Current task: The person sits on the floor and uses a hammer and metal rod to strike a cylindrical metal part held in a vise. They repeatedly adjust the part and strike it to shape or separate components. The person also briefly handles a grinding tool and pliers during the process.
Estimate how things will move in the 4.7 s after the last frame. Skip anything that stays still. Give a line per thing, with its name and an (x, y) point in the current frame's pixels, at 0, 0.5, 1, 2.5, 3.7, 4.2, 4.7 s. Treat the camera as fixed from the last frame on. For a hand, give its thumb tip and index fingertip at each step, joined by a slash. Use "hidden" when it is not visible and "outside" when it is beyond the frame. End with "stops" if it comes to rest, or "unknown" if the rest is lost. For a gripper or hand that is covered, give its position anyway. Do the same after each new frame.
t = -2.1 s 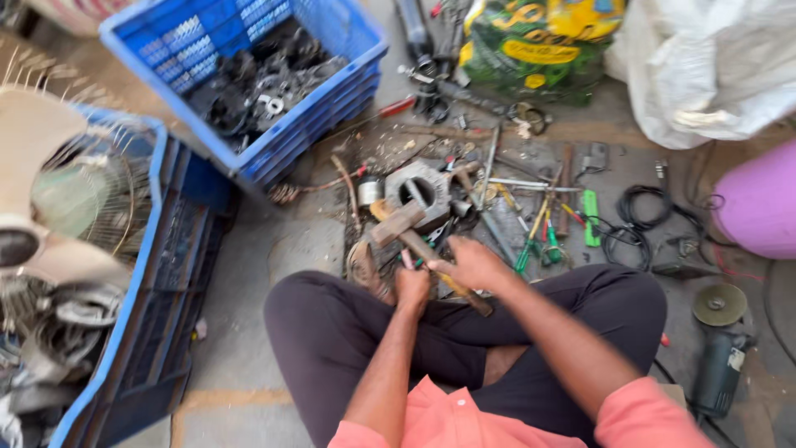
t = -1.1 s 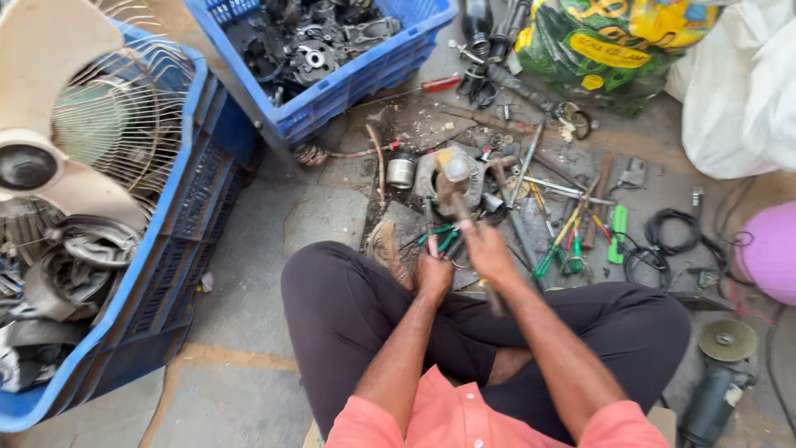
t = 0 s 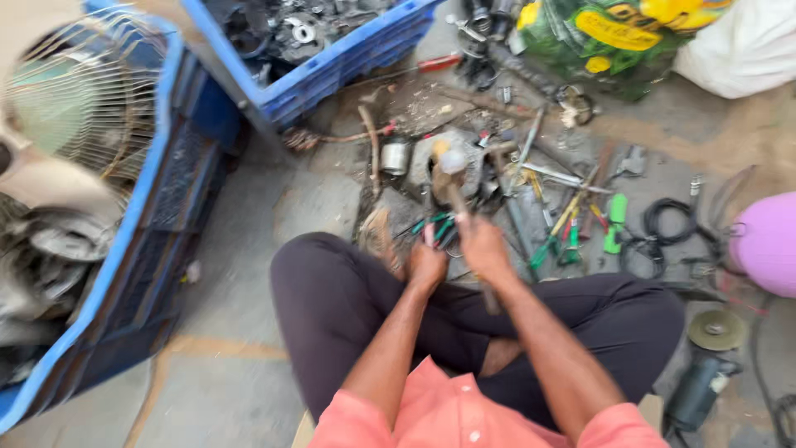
wooden-handled hammer: (459, 203) (468, 205) (508, 158) (470, 206) (507, 164) (474, 191) (531, 224)
pliers with pink-red handles: (429, 228) (433, 218) (432, 221) (432, 221) (433, 225) (435, 229) (422, 213)
right hand: (465, 203)/(476, 215) (464, 204)/(472, 215) (490, 199)/(491, 204) (475, 215)/(473, 231) (502, 203)/(503, 206) (478, 206)/(485, 221) (512, 229)/(513, 234)

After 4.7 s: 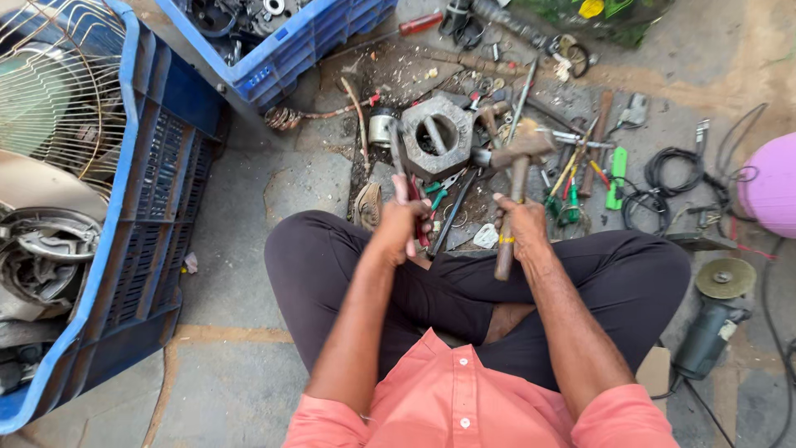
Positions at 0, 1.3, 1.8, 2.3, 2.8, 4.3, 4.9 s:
wooden-handled hammer: (517, 187) (522, 196) (522, 196) (522, 196) (514, 208) (498, 200) (495, 208)
pliers with pink-red handles: (403, 187) (356, 187) (389, 180) (418, 186) (429, 201) (435, 200) (441, 204)
dark steel chisel: (453, 213) (473, 164) (594, 129) (598, 135) stops
left hand: (428, 205)/(425, 202) (344, 191)/(361, 183) (409, 177)/(408, 171) (431, 203)/(425, 207) (439, 220)/(424, 216) (444, 225)/(433, 216) (449, 231)/(442, 220)
right hand: (498, 195)/(500, 199) (464, 197)/(474, 192) (580, 152)/(603, 144) (526, 189)/(538, 192) (492, 210)/(495, 215) (485, 195)/(505, 185) (460, 161)/(462, 152)

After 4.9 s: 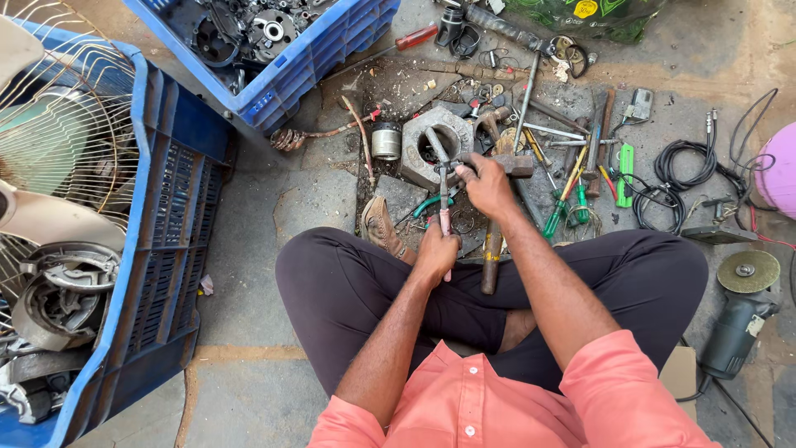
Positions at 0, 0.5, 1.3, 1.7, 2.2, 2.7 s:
wooden-handled hammer: (500, 212) (500, 212) (494, 181) (473, 172) (473, 185) (516, 202)
left hand: (454, 239)/(446, 229) (449, 238)/(431, 222) (446, 233)/(434, 227) (445, 229)/(436, 221) (446, 231)/(437, 228) (447, 232)/(438, 219)
right hand: (461, 169)/(462, 161) (472, 166)/(477, 153) (496, 198)/(496, 206) (471, 187)/(486, 190) (475, 202)/(490, 205) (504, 205)/(521, 205)

